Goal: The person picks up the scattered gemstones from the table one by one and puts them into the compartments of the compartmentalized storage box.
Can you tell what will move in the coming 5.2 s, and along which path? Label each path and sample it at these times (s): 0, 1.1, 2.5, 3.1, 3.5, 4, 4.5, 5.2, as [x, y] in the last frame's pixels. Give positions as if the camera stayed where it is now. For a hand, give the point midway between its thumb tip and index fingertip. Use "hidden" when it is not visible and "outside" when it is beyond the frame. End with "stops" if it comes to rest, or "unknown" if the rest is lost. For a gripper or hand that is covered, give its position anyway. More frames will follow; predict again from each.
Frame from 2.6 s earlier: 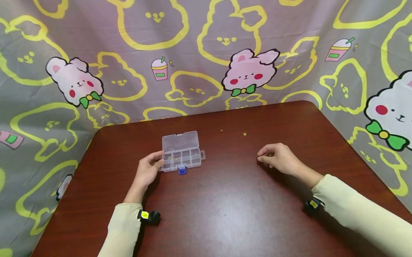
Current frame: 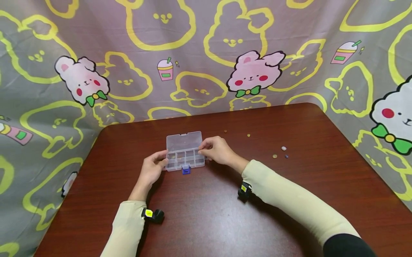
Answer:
right hand: [199, 152] [188, 152] [196, 150] [225, 153] [245, 157] [267, 161] [285, 161] [289, 156]

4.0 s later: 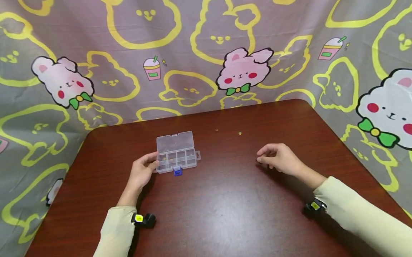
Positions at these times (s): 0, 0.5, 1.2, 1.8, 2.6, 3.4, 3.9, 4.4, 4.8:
small blue gemstone: [277, 153] [277, 153] [277, 153] [277, 152] [277, 153] [272, 154] [262, 156] [246, 157] [237, 158]
right hand: [258, 159] [275, 158] [279, 154] [278, 154] [278, 154] [274, 156] [263, 157] [248, 158] [238, 159]

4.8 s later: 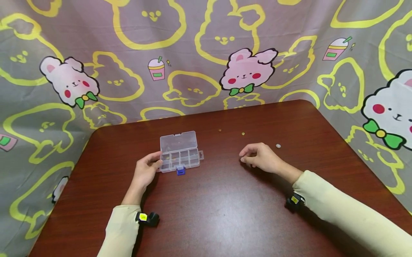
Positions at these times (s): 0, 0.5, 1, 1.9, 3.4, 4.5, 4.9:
small blue gemstone: [240, 158] [230, 156] [219, 155] [201, 150] hidden hidden hidden
right hand: [241, 159] [230, 157] [219, 156] [201, 151] [190, 150] [207, 151] [222, 152]

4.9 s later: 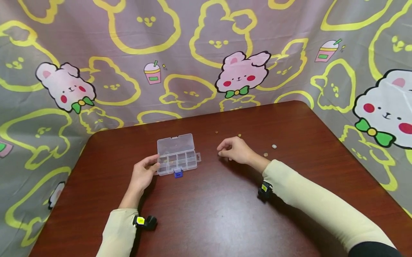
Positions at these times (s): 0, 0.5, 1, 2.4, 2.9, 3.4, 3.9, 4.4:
right hand: [219, 153] [241, 158] [260, 160] [266, 156] [266, 157] stops

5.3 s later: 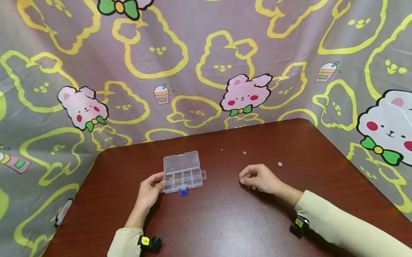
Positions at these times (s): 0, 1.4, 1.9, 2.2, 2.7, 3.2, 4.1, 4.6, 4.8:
round yellow-green gemstone: [240, 178] [198, 175] [188, 176] [180, 177] [172, 180] hidden hidden [169, 185] [169, 185]
right hand: [241, 181] [198, 178] [187, 177] [179, 179] [170, 182] [166, 181] [167, 181] [181, 180] [192, 179]

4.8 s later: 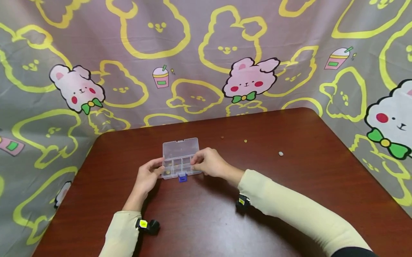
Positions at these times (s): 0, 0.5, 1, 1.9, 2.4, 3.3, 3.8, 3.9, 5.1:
right hand: [192, 168] [224, 170] [254, 169] [280, 158] [283, 154] stops

